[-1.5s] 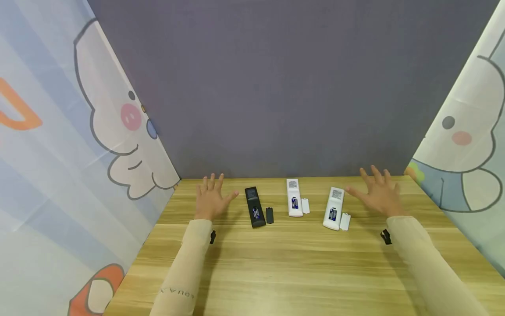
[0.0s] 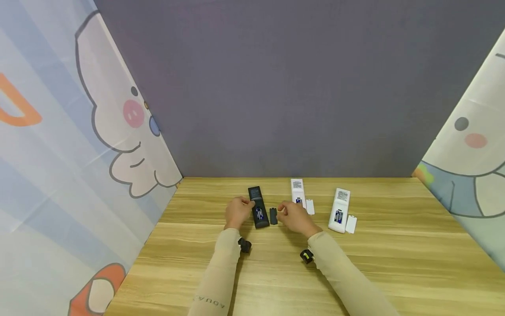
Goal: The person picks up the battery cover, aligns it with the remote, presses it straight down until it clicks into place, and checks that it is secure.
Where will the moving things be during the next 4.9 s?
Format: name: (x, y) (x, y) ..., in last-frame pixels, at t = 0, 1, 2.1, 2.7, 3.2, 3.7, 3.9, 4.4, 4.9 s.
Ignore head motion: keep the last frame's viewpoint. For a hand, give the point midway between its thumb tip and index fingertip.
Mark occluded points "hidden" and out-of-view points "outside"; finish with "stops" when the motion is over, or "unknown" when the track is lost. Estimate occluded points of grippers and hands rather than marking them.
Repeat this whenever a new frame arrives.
black battery cover: (273, 216) (273, 216) (272, 215) (273, 215) (271, 212) (268, 208) stops
left hand: (251, 206) (257, 206) (259, 207) (255, 203) (254, 202) (257, 199) stops
right hand: (277, 218) (274, 216) (272, 216) (273, 212) (272, 208) (270, 204) stops

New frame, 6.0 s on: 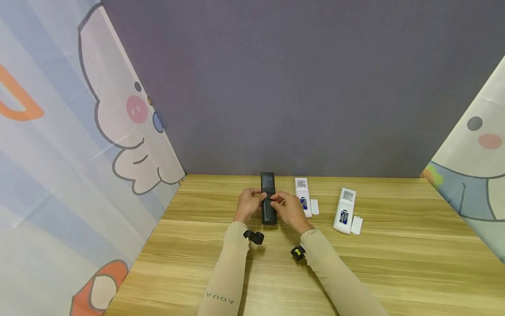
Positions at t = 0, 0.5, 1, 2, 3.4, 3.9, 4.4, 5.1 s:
black remote control: (269, 198) (269, 198) (270, 198) (271, 198) (268, 200) (265, 201) (261, 204) (260, 204)
black battery cover: (270, 209) (270, 209) (270, 209) (271, 209) (269, 211) (266, 213) (260, 213) (260, 214)
left hand: (264, 194) (264, 193) (265, 194) (267, 198) (265, 201) (261, 203) (256, 203) (255, 205)
right hand: (270, 204) (272, 204) (273, 203) (275, 202) (272, 207) (269, 209) (277, 203) (302, 193)

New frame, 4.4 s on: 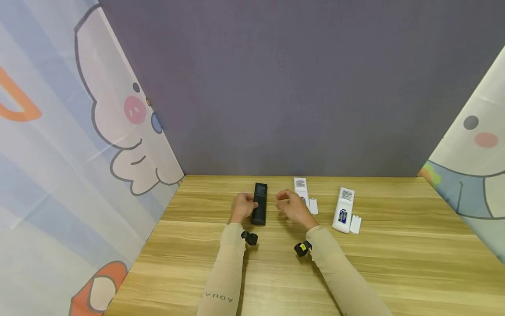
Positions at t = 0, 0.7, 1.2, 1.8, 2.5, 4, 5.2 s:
left hand: (255, 203) (254, 205) (261, 198) (288, 201) (301, 199) stops
right hand: (276, 203) (301, 192) (316, 195) (317, 202) (316, 206) (319, 202) (320, 201)

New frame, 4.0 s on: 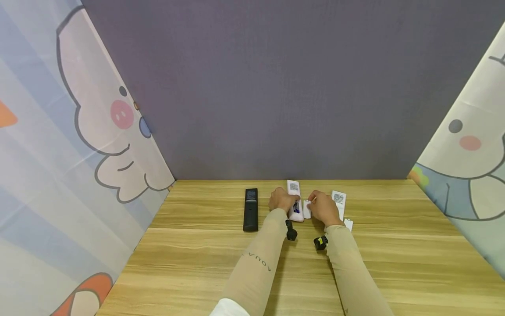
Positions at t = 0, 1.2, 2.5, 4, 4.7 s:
white battery cover: (307, 210) (308, 209) (309, 202) (307, 200) (304, 200)
right hand: (311, 206) (312, 205) (314, 197) (312, 195) (310, 194)

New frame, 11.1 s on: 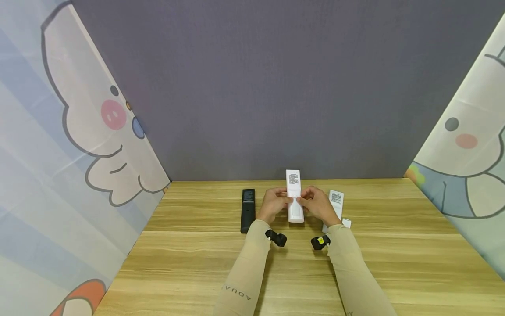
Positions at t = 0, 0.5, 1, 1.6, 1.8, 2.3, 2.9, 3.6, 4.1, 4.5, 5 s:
left hand: (293, 197) (293, 197) (292, 199) (290, 202) (289, 203) (289, 206) (288, 207) (288, 206) (291, 196) (303, 191) (327, 207)
right hand: (301, 201) (301, 201) (301, 202) (299, 207) (299, 207) (297, 209) (296, 209) (296, 209) (307, 196) (333, 196) (351, 222)

